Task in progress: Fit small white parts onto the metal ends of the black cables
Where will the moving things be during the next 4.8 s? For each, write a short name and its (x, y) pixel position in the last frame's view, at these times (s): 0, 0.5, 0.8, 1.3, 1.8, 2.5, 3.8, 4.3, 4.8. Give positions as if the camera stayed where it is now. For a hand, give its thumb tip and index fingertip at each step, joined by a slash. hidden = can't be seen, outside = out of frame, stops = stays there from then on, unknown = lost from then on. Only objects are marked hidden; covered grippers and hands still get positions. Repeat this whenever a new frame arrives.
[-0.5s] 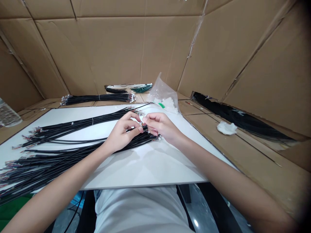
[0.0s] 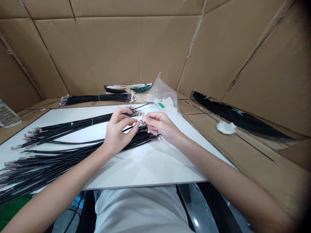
left hand: (138, 123)/(138, 124) (136, 122)/(137, 120) (135, 121)/(137, 123) (140, 125)/(140, 128) (139, 126)/(139, 130) (138, 125)/(138, 123) (140, 124)/(138, 126) (138, 126)/(138, 128) (139, 127)/(138, 129)
right hand: (141, 116)/(146, 125) (140, 117)/(146, 125) (140, 117)/(146, 125) (138, 119)/(146, 127) (137, 119)/(144, 128) (138, 118)/(143, 126) (138, 119)/(144, 127) (138, 120)/(144, 128) (137, 123)/(145, 131)

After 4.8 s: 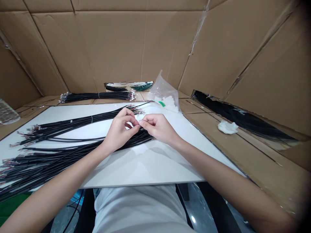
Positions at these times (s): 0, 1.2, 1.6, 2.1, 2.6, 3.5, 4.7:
left hand: (139, 125)/(138, 128) (140, 125)/(139, 127) (144, 126)/(141, 126) (141, 121)/(140, 121) (141, 127)/(144, 129) (138, 123)/(141, 122) (136, 120)/(139, 116)
right hand: (137, 121)/(145, 130) (139, 117)/(147, 125) (139, 117)/(146, 124) (139, 117)/(144, 124) (140, 117)/(146, 124) (141, 120)/(138, 122) (139, 122)/(139, 126)

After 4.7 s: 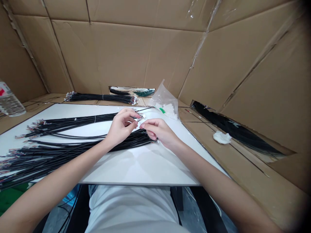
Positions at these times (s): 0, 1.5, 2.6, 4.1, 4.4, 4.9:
left hand: (138, 122)/(141, 119) (138, 124)/(139, 119) (143, 127)/(142, 127) (138, 127)/(140, 130) (136, 126)/(139, 129) (135, 124)/(138, 128)
right hand: (141, 125)/(141, 129) (141, 123)/(142, 125) (144, 122)/(150, 129) (140, 123)/(146, 131) stops

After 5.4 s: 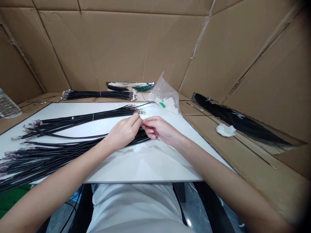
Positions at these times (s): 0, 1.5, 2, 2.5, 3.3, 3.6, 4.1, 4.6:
black cable with metal ends: (84, 137) (74, 139) (71, 140) (74, 139) (76, 139) stops
left hand: (135, 123)/(139, 126) (133, 124)/(136, 128) (135, 122)/(138, 124) (137, 121)/(136, 126) (137, 122)/(135, 126) (139, 123)/(136, 126) (141, 124)/(141, 130) (144, 123)/(141, 131)
right hand: (141, 123)/(145, 129) (137, 123)/(142, 130) (139, 118)/(142, 127) (143, 118)/(145, 123) (142, 116)/(146, 123) stops

